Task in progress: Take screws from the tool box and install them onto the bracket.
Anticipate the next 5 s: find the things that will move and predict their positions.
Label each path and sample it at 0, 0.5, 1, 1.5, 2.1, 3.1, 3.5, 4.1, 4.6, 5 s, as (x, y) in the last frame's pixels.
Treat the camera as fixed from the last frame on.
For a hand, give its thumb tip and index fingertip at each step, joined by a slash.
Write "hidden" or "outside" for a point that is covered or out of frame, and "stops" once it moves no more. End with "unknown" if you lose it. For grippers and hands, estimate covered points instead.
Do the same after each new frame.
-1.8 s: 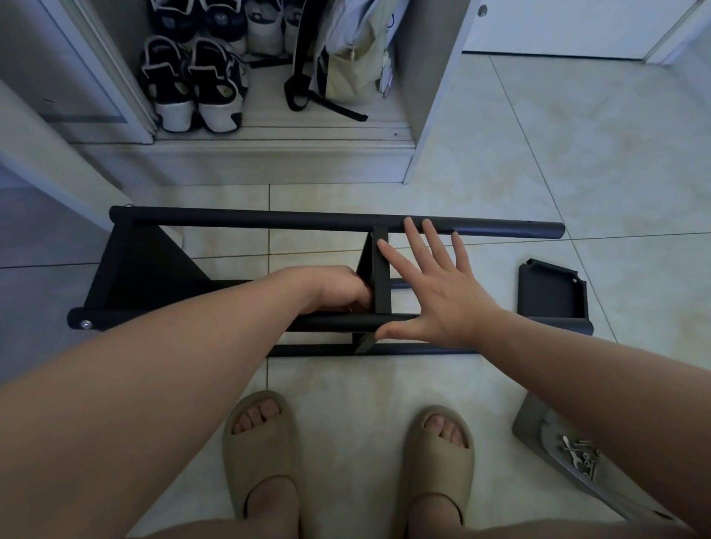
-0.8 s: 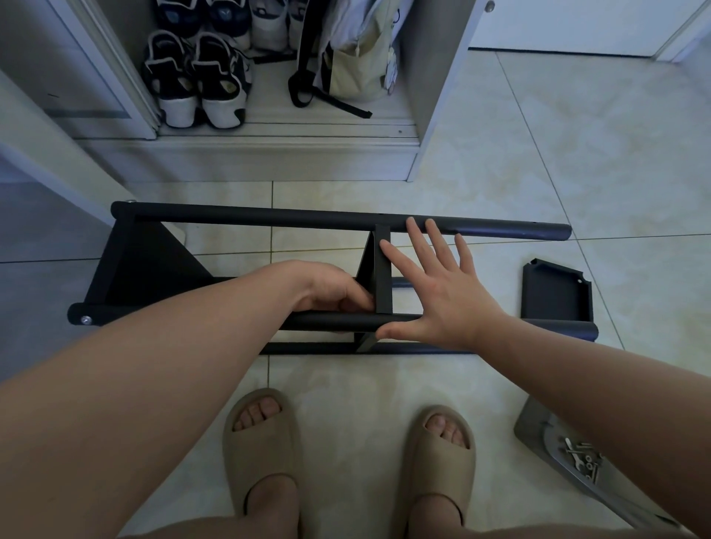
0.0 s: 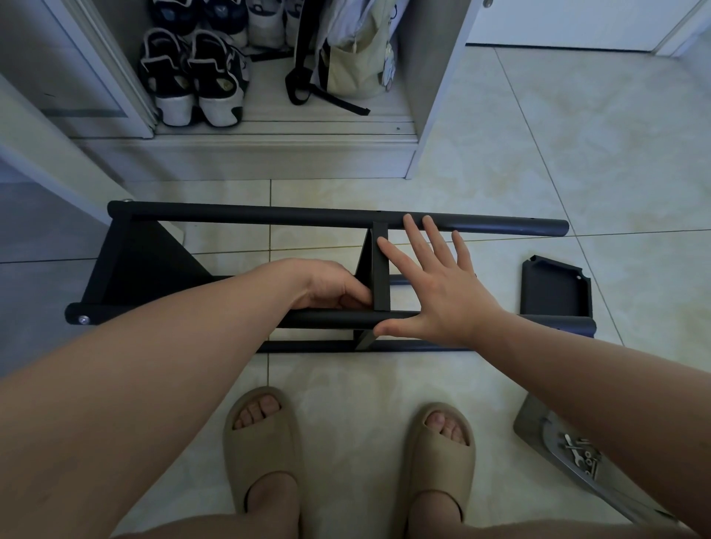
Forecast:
black metal shelf rack frame: (372, 269) (371, 268) (372, 268) (372, 268) (371, 273) (382, 307) stops
left hand: (372, 310)/(376, 318) (371, 307)/(372, 315) (371, 310)/(372, 321) (371, 308)/(375, 317) (370, 315)/(378, 324) (383, 359)/(392, 366) stops
right hand: (373, 327)/(381, 235) (372, 326)/(381, 236) (372, 325)/(381, 235) (372, 325)/(381, 235) (373, 330)/(382, 239) (382, 381)/(392, 283) stops

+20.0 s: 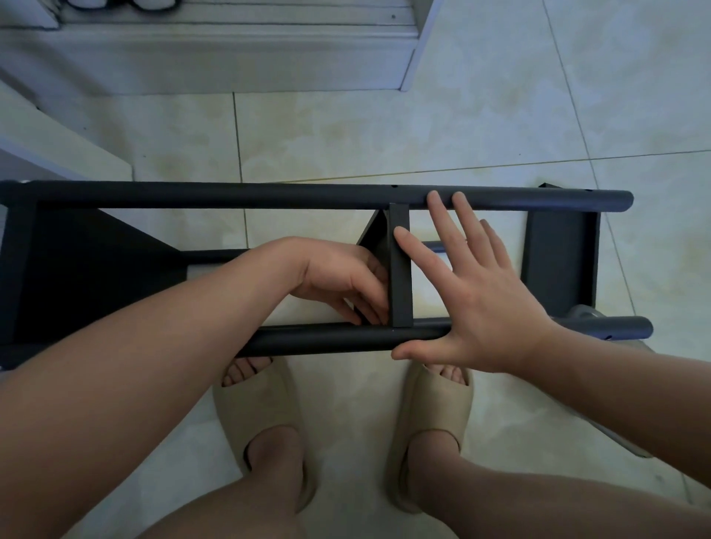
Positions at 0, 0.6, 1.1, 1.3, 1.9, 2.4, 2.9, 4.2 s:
black metal shelf rack frame: (389, 258) (391, 258) (392, 258) (392, 258) (382, 266) (378, 260) (371, 251) (349, 209)
left hand: (384, 313)/(396, 320) (383, 313)/(392, 312) (384, 316)/(397, 320) (383, 316)/(395, 316) (369, 304)/(343, 319) (291, 335)/(293, 319) (265, 187)/(285, 162) (369, 254)/(342, 260)
right hand: (386, 344)/(399, 227) (387, 344)/(399, 228) (388, 346)/(400, 228) (388, 347)/(400, 229) (407, 356)/(404, 222) (472, 320)/(469, 301) (461, 170)/(454, 150) (401, 283)/(402, 262)

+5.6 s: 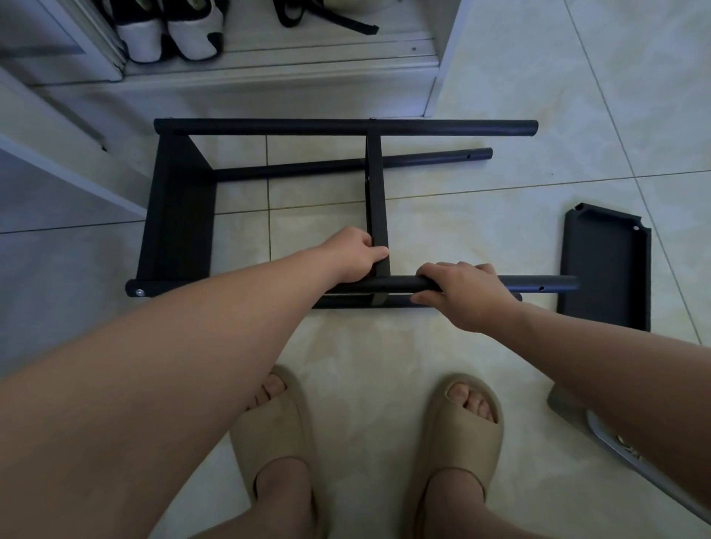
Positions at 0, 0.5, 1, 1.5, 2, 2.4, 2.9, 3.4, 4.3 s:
small silver screw: hidden hidden hidden hidden hidden hidden (653, 342) (421, 277) (387, 292)
left hand: (387, 247)/(376, 263) (384, 248)/(373, 261) (409, 256)/(384, 219) (624, 399)/(634, 342) (595, 399)/(578, 377) (601, 400)/(584, 390) (547, 330)/(542, 340) (328, 227)/(330, 231) (383, 257)/(371, 285)
right hand: (412, 287)/(420, 284) (411, 289)/(420, 287) (451, 309)/(452, 254) (684, 429)/(677, 412) (638, 436)/(619, 419) (628, 420)/(620, 412) (649, 350)/(656, 348) (417, 275)/(415, 277) (398, 297)/(393, 297)

